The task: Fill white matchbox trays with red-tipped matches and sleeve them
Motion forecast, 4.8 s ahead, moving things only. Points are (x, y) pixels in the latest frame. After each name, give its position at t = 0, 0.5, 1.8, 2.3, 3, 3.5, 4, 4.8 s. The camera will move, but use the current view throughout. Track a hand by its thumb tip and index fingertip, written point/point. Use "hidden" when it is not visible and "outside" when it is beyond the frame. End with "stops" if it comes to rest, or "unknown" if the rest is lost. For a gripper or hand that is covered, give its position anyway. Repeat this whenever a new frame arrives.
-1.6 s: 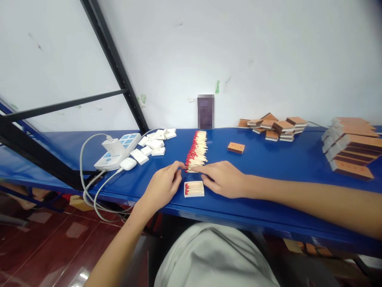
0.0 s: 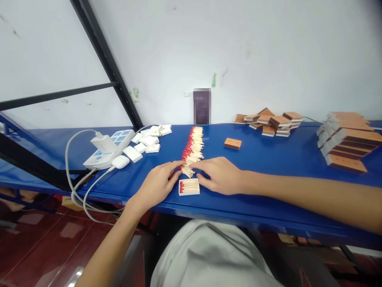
left hand: (181, 170)/(187, 164) (179, 170)/(186, 166) (179, 170)/(184, 164) (175, 171)/(181, 172) (174, 170)/(181, 165) (172, 172)/(183, 166) (173, 173)/(183, 168) (174, 173)/(185, 176)
right hand: (198, 176)/(188, 168) (199, 178)/(183, 177) (199, 176)/(189, 174) (200, 178)/(193, 180) (202, 172)/(200, 173) (202, 174)/(198, 175) (201, 175)/(197, 176) (201, 176)/(202, 181)

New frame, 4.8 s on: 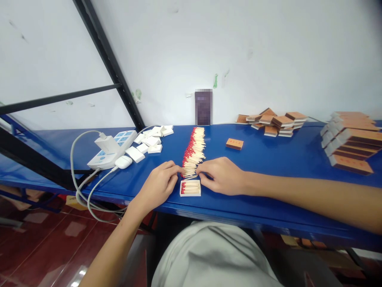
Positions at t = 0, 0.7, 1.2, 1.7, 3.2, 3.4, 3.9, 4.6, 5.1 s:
left hand: (176, 173)/(186, 176) (177, 176)/(189, 175) (177, 175)/(179, 180) (164, 168)/(150, 177) (175, 179)/(183, 176) (175, 179)/(183, 177) (178, 181)/(190, 179) (177, 180)/(187, 174) (177, 180)/(187, 176)
right hand: (203, 176)/(204, 181) (203, 179)/(199, 183) (199, 193)/(193, 183) (201, 193)/(196, 184) (200, 183)/(189, 181) (199, 183)/(191, 182) (199, 183)/(195, 185) (199, 182)/(193, 183) (199, 182)/(189, 179)

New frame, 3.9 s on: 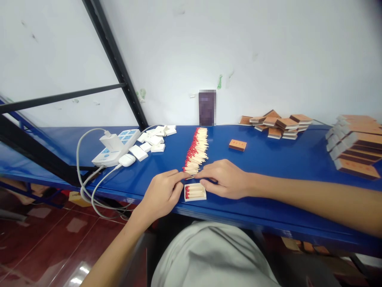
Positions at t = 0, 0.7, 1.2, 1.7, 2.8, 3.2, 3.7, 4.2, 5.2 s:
left hand: (181, 180)/(192, 178) (180, 179)/(190, 174) (179, 179)/(190, 176) (180, 180)/(191, 175) (178, 179)/(187, 173) (179, 178)/(187, 173) (179, 179)/(188, 173) (180, 180)/(190, 175) (179, 178)/(187, 172)
right hand: (202, 183)/(198, 185) (202, 182)/(196, 183) (202, 182)/(192, 178) (201, 182)/(191, 176) (202, 181)/(190, 174) (201, 182)/(191, 175) (201, 182)/(191, 174) (201, 181)/(194, 178) (201, 179)/(192, 172)

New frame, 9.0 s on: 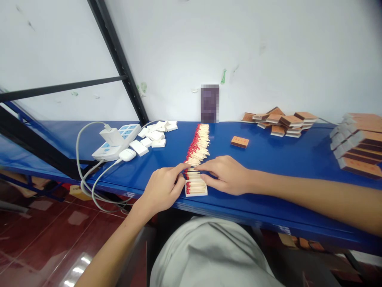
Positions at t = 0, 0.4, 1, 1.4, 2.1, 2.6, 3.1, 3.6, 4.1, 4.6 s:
left hand: (182, 175)/(191, 167) (182, 175)/(191, 168) (181, 175)/(192, 168) (181, 176)/(193, 169) (181, 175)/(191, 169) (181, 175)/(190, 168) (181, 175)/(189, 174) (178, 173)/(186, 168) stops
right hand: (201, 176)/(194, 173) (201, 177)/(194, 172) (201, 177)/(193, 172) (201, 177)/(191, 170) (202, 179)/(193, 175) (205, 187)/(199, 188) (203, 185)/(199, 187) (202, 184)/(197, 185) (201, 184)/(191, 179) (201, 184)/(192, 178)

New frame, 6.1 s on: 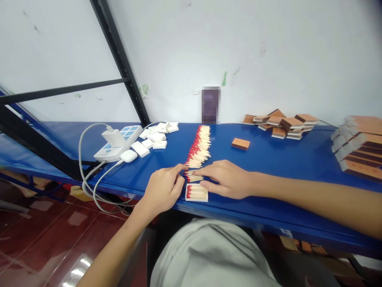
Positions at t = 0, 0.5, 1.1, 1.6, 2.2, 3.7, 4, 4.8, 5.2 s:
left hand: (180, 174)/(188, 170) (181, 175)/(190, 173) (179, 175)/(185, 174) (180, 176)/(184, 178) (179, 175)/(185, 175) (182, 175)/(191, 174) (188, 173)/(190, 176) stops
right hand: (201, 184)/(191, 176) (202, 177)/(194, 176) (207, 174)/(199, 175) (209, 174)/(204, 178) (209, 174)/(204, 179) (201, 177)/(198, 181) (201, 176)/(199, 181) (202, 176)/(199, 177) (201, 176)/(200, 177)

